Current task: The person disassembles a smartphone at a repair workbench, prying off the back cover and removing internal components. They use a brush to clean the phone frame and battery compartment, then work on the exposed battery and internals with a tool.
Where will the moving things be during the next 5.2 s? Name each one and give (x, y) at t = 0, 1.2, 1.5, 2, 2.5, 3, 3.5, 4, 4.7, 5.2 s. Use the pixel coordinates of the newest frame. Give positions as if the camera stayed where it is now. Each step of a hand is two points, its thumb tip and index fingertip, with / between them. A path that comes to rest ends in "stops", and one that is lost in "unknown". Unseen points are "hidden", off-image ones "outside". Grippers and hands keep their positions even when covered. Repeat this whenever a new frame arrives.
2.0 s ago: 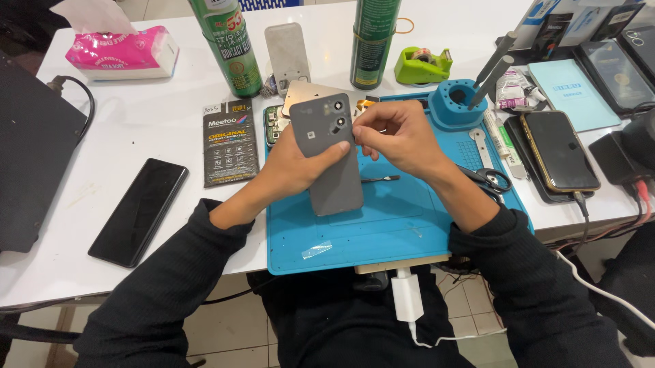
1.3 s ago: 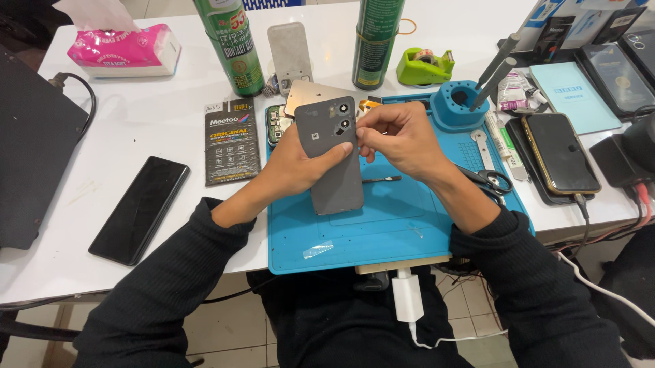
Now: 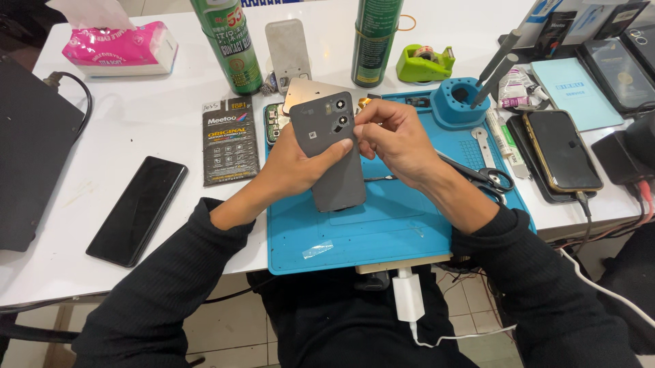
phone back cover, grey inside and pink-white outside: (329, 152) (401, 158) (410, 155) (413, 164) (401, 173) (396, 175) (388, 180) (372, 184) (360, 195) (350, 202)
left hand: (345, 142)/(349, 129) (417, 150)/(415, 136) (427, 147)/(424, 138) (429, 156)/(427, 145) (417, 167)/(417, 152) (413, 168)/(413, 155) (404, 174)/(406, 158) (388, 179)/(388, 165) (375, 193)/(374, 180) (368, 205)/(368, 187)
right hand: (359, 125)/(359, 125) (423, 139)/(426, 138) (434, 139)/(435, 138) (435, 143)/(432, 142) (424, 143)/(420, 145) (420, 145)/(417, 148) (415, 152)/(411, 151) (398, 152)/(395, 155) (390, 175)/(393, 174) (387, 188)/(386, 182)

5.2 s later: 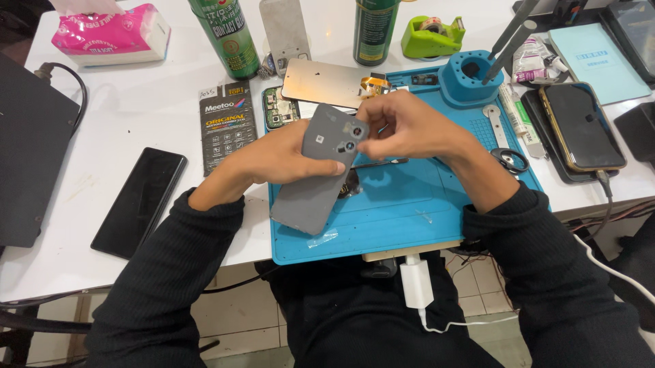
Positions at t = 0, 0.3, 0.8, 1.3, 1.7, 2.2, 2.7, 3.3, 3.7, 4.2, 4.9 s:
phone back cover, grey inside and pink-white outside: (319, 169) (312, 178) (313, 183) (311, 185) (309, 188) (309, 194) (309, 194) (307, 193) (303, 193) (302, 191) (293, 194)
left hand: (340, 171)/(343, 151) (331, 182)/(330, 173) (331, 187)/(326, 179) (330, 190)/(329, 176) (330, 192)/(328, 176) (330, 198)/(329, 175) (331, 200)/(327, 178) (325, 198)/(325, 176) (321, 199)/(317, 174) (323, 195)/(321, 173) (312, 199)/(311, 189)
right hand: (363, 150)/(362, 144) (355, 173)/(362, 170) (358, 174)/(360, 174) (361, 175)/(359, 178) (366, 172)/(358, 175) (373, 171)/(371, 172) (369, 177)/(372, 172) (365, 169)/(362, 171) (364, 165)/(360, 172) (363, 166)/(360, 171) (348, 158)/(349, 169)

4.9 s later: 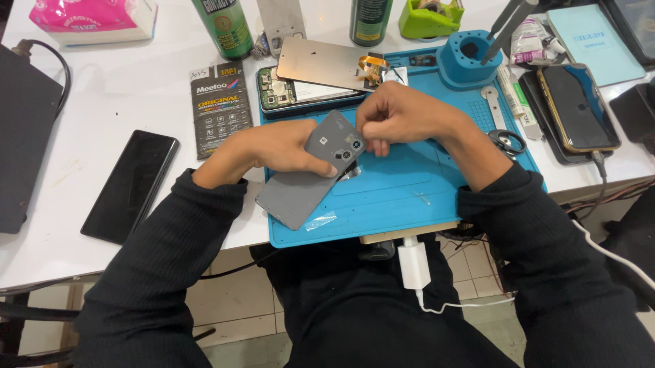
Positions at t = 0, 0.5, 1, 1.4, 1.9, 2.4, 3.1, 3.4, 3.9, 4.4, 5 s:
phone back cover, grey inside and pink-white outside: (310, 170) (319, 165) (321, 165) (317, 167) (312, 170) (276, 73) (270, 44) (266, 46) (255, 33) (279, 53) (135, 1)
left hand: (331, 174)/(327, 166) (338, 169)/(329, 163) (340, 168)/(330, 165) (338, 171)/(327, 165) (332, 176)/(323, 166) (288, 52)/(281, 40) (258, 20)/(287, 13) (253, 23)/(278, 16) (306, 62)/(317, 65) (321, 91)/(328, 93) outside/(223, 11)
right hand: (366, 134)/(366, 145) (353, 112)/(347, 112) (355, 111)/(347, 110) (359, 103)/(347, 110) (350, 110)/(343, 113) (345, 54)/(353, 64) (312, 97)/(319, 116) (325, 100)/(316, 113) (329, 62)/(333, 100) (382, 4)/(371, 30) (339, 139)/(344, 129)

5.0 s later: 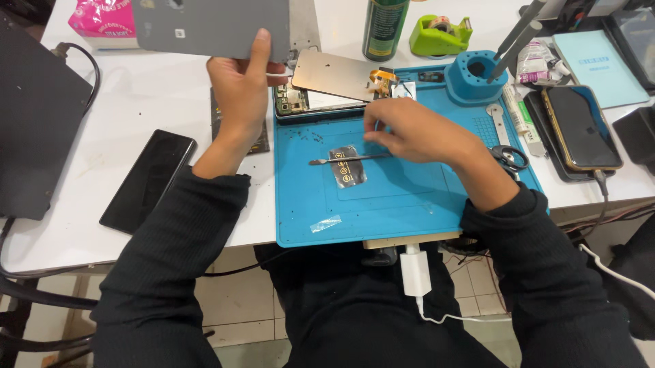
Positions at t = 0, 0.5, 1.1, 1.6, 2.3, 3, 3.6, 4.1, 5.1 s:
phone back cover, grey inside and pink-white outside: (213, 20) (237, 38) (290, 54) (292, 57) (292, 58) (290, 56) (289, 59) (288, 67) (352, 155)
thin metal pry tool: (361, 157) (363, 133) (372, 135) stops
black-handled cleaning brush: (445, 118) (445, 118) (445, 118) (445, 118) (445, 118) (445, 118) (445, 118) (445, 118) (440, 131)
left hand: (266, 16)/(278, 30) (288, 49)/(296, 61) (332, 85)/(335, 90) (333, 88)/(337, 98) (333, 88)/(335, 100) (333, 87)/(337, 97) (331, 93)/(335, 99) (329, 106)/(329, 112) (340, 194)/(351, 136)
right hand: (362, 141)/(367, 133) (366, 139)/(370, 130) (350, 113)/(357, 117) (343, 115)/(352, 119) (354, 114)/(355, 119) (355, 104)/(354, 113) (360, 103)/(360, 89) (397, 36)/(392, 69) (445, 137)/(447, 132)

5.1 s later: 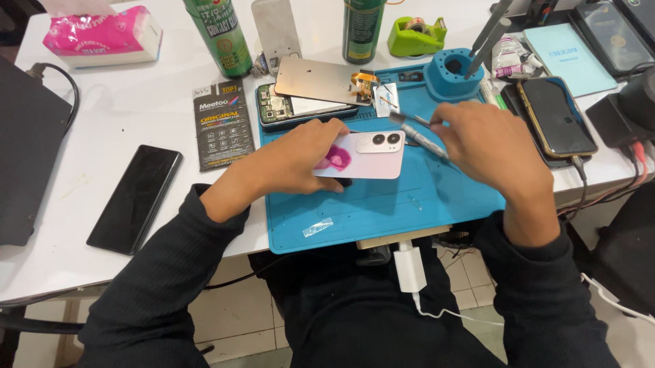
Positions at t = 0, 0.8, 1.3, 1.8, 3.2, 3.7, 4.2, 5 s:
phone back cover, grey inside and pink-white outside: (348, 154) (244, 61) (233, 62) (235, 65) (252, 50) (261, 54) (263, 46) (271, 39)
black film sticker with gold icons: (343, 182) (261, 90) (225, 96) (218, 98) (252, 88) (264, 102) (273, 92) (276, 83)
black-handled cleaning brush: (432, 125) (349, 159) (332, 153) (326, 173) (354, 215) (342, 265) (346, 194) (366, 176)
left hand: (339, 193)/(346, 135) (269, 81)/(280, 54) (236, 56)/(269, 44) (237, 63)/(268, 44) (256, 67)/(286, 46) (266, 77)/(292, 56) (270, 73)/(293, 53) (265, 60)/(299, 62)
right hand: (437, 130)/(439, 125) (373, 173)/(352, 146) (357, 177)/(332, 151) (347, 186)/(328, 156) (376, 238)/(350, 202) (371, 290)/(338, 244) (361, 230)/(334, 188) (382, 194)/(365, 165)

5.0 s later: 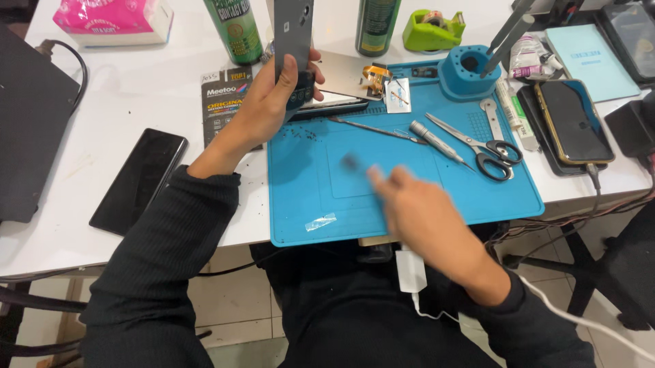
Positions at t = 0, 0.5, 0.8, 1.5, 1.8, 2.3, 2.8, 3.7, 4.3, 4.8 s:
phone back cover, grey inside and pink-white outside: (293, 39) (268, 43) (252, 33) (257, 35) (254, 34) (251, 32) (259, 28) outside (352, 54) (327, 19)
black film sticker with gold icons: (302, 88) (282, 77) (273, 65) (273, 70) (271, 68) (271, 70) (294, 65) (390, 60) (423, 46) (418, 32)
black-handled cleaning brush: (379, 179) (337, 215) (338, 194) (351, 172) (348, 168) (352, 177) (381, 104) (407, 109) stops
left hand: (287, 60)/(318, 62) (260, 37)/(300, 38) (248, 15)/(286, 19) (244, 19)/(285, 19) (234, 17)/(285, 20) (233, 18)/(287, 17) (270, 33)/(299, 15) (346, 23)/outside (372, 84)/(364, 15) (345, 50)/outside
right hand: (393, 196)/(377, 167) (359, 228)/(329, 201) (357, 211)/(324, 186) (367, 187)/(344, 159) (362, 184)/(332, 157) (360, 187)/(340, 176) (392, 103)/(384, 99) (409, 61)/(395, 45) (442, 49)/(434, 35) (437, 34)/(431, 23)

